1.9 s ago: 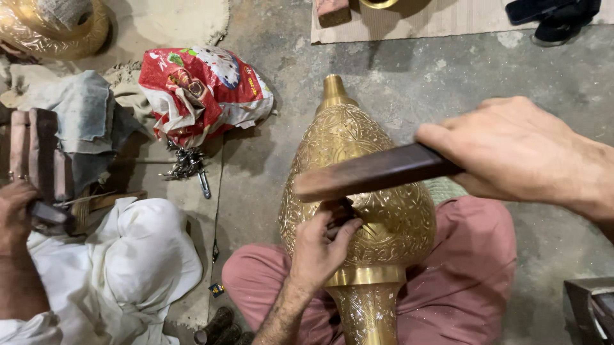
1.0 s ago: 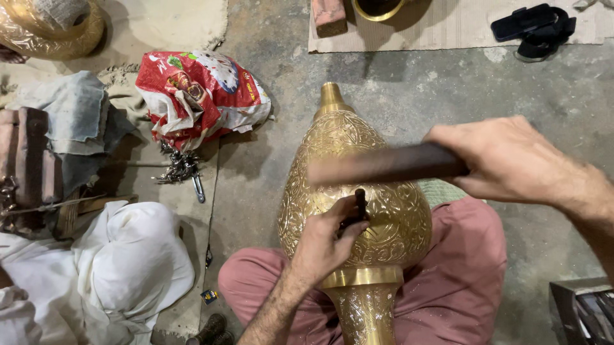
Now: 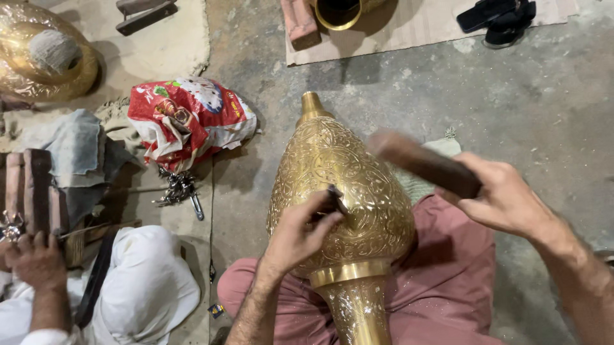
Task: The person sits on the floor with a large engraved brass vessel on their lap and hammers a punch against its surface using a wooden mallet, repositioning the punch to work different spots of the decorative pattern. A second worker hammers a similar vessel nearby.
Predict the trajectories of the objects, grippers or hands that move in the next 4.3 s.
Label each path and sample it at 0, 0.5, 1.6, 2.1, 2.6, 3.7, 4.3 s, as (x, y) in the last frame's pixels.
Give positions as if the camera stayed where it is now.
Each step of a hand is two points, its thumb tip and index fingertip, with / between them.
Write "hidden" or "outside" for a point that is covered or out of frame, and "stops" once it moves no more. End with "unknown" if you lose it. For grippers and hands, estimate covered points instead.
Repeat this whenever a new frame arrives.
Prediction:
dark wooden mallet stick: (432, 168) (412, 207) (419, 174) (444, 148) (443, 156) (459, 141) (421, 172)
small dark metal punch: (339, 201) (361, 199) (379, 202) (380, 200) (382, 200) (379, 196) (384, 198)
left hand: (336, 220)/(337, 197) (360, 219)/(359, 196) (374, 220)/(376, 197) (379, 220)/(379, 193) (383, 220)/(381, 200) (378, 218)/(378, 196) (376, 216)/(384, 183)
right hand: (450, 196)/(442, 176) (436, 228)/(425, 211) (448, 194)/(449, 174) (458, 186)/(465, 166) (476, 179)/(464, 156) (456, 175)/(449, 158) (455, 181)/(449, 173)

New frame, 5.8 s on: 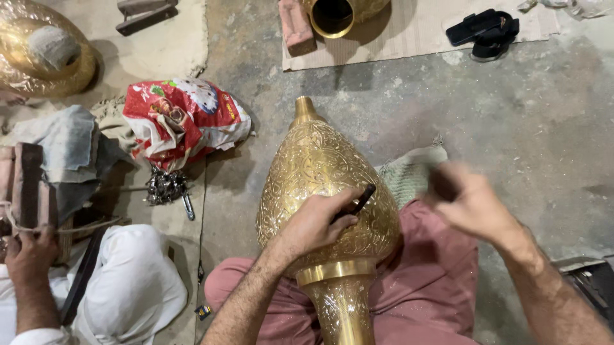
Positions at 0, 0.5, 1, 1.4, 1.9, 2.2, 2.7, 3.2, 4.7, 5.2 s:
dark wooden mallet stick: (441, 177) (404, 187) (468, 149) (437, 183) (424, 189) (455, 185) (402, 225) (440, 191) (423, 215) (403, 216)
small dark metal punch: (362, 201) (359, 208) (360, 203) (358, 206) (359, 208) (342, 202) (364, 207) (359, 212) (354, 222) (335, 209)
left hand: (354, 221)/(361, 198) (351, 222)/(364, 195) (351, 220)/(358, 200) (351, 224)/(363, 197) (347, 221)/(362, 202) (342, 220)/(353, 195) (355, 225)/(367, 199) (354, 230)/(361, 204) (348, 238)/(358, 215) (341, 227)/(335, 205)
right hand: (431, 196)/(428, 171) (424, 201)/(430, 189) (439, 190)/(443, 191) (446, 209)/(438, 186) (435, 207)/(428, 188) (445, 213)/(454, 199) (421, 253)/(413, 231) (432, 220)/(438, 203) (441, 241)/(431, 211) (427, 240)/(421, 220)

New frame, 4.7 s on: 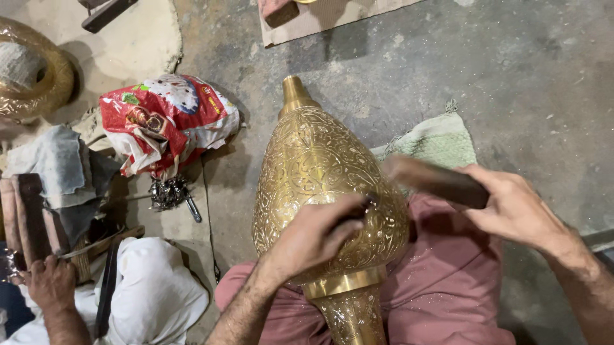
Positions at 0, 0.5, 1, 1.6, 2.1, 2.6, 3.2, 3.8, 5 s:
dark wooden mallet stick: (443, 183) (421, 186) (406, 141) (392, 125) (403, 104) (407, 103) (384, 147) (386, 125) (399, 122)
small dark metal punch: (363, 208) (341, 193) (343, 194) (340, 200) (343, 196) (343, 196) (345, 189) stops
left hand: (357, 226)/(366, 200) (349, 213)/(340, 189) (350, 216)/(340, 189) (351, 219)/(336, 203) (351, 215)/(339, 194) (352, 214)/(340, 193) (349, 209)/(340, 188) (351, 207)/(339, 193) (349, 206)/(338, 179)
right hand: (465, 211)/(452, 178) (449, 210)/(441, 188) (448, 155)/(436, 132) (439, 139)/(433, 113) (428, 145)/(438, 115) (428, 141)/(432, 117) (429, 144)/(424, 138) (427, 130)/(419, 122) (431, 130)/(419, 117)

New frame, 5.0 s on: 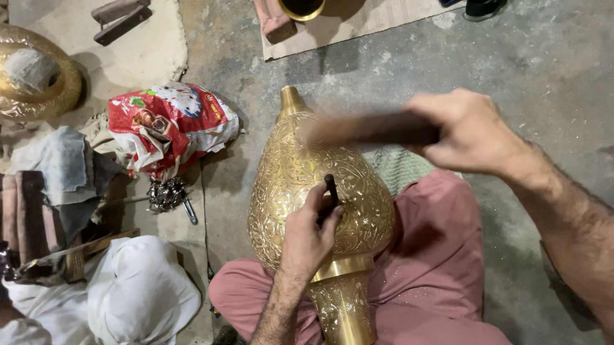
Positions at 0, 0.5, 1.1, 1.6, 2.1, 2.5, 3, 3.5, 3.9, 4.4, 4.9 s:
dark wooden mallet stick: (384, 129) (384, 168) (377, 140) (387, 124) (394, 150) (397, 159) (391, 170) (381, 164) (446, 219) (471, 197) (464, 188)
small dark metal punch: (333, 192) (331, 184) (331, 195) (330, 193) (312, 197) (329, 213) (326, 217) (318, 207) (249, 222) (271, 216) (312, 186)
left hand: (339, 209)/(329, 183) (338, 202)/(330, 180) (339, 209)/(329, 194) (339, 210)/(328, 190) (323, 211)/(314, 190) (337, 229)/(327, 206) (334, 231)/(322, 206) (324, 222)/(317, 204) (266, 234)/(251, 217) (289, 229)/(274, 208) (322, 207)/(313, 182)
right hand: (413, 137)/(401, 125) (405, 188)/(415, 174) (418, 151)/(416, 141) (413, 151)/(415, 134) (436, 166)/(439, 150) (423, 181)/(421, 162) (417, 172)/(421, 161) (437, 167)/(430, 157) (430, 237)/(439, 236) (452, 209)/(455, 209) (447, 211)/(455, 209)

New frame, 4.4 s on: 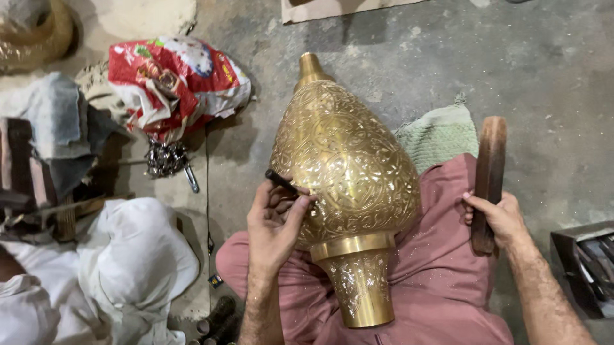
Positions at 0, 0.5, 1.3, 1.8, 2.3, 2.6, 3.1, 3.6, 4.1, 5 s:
dark wooden mallet stick: (488, 185) (483, 174) (440, 71) (406, 79) (402, 111) (408, 119) (406, 53) (398, 77) stops
small dark metal punch: (286, 185) (335, 155) (360, 159) (358, 150) (354, 155) (352, 154) (352, 151) (348, 155) stops
left hand: (304, 200)/(290, 176) (344, 179)/(336, 151) (363, 181)/(360, 159) (361, 173)/(358, 151) (359, 173)/(353, 154) (357, 172)/(353, 151) (358, 171)/(352, 148) (354, 177)/(346, 155) stops
right hand: (467, 196)/(469, 196) (463, 197)/(470, 195) (452, 139)/(458, 111) (437, 113)/(439, 85) (440, 113)/(433, 89) (453, 128)/(445, 111) (420, 110)/(423, 81) (419, 109)/(419, 87) (421, 118)/(416, 91) (419, 113)/(422, 93)

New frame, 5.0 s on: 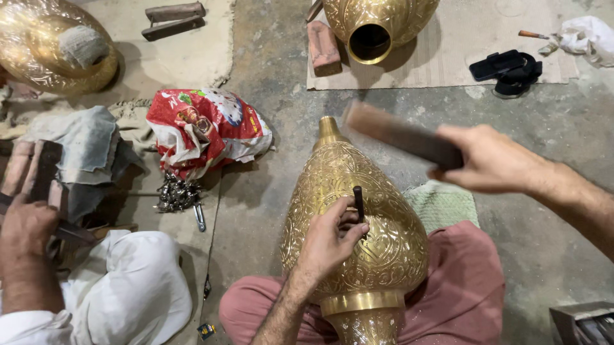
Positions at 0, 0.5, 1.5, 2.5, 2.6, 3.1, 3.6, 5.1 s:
dark wooden mallet stick: (413, 140) (428, 113) (420, 128) (445, 223) (445, 227) (426, 228) (409, 197) (396, 195)
small dark metal punch: (360, 206) (360, 201) (323, 200) (354, 214) (364, 214) (372, 223) (374, 222) (369, 225)
left hand: (366, 227)/(358, 204) (363, 222)/(358, 198) (338, 218)/(329, 204) (360, 236)/(353, 210) (366, 237)/(362, 212) (370, 246)/(373, 222) (373, 244)/(372, 221) (368, 246)/(367, 227)
right hand: (434, 174)/(437, 156) (432, 168)/(437, 147) (435, 169)/(435, 140) (444, 257)/(448, 232) (441, 263)/(445, 235) (459, 245)/(454, 233) (450, 217)/(438, 199) (434, 203)/(429, 197)

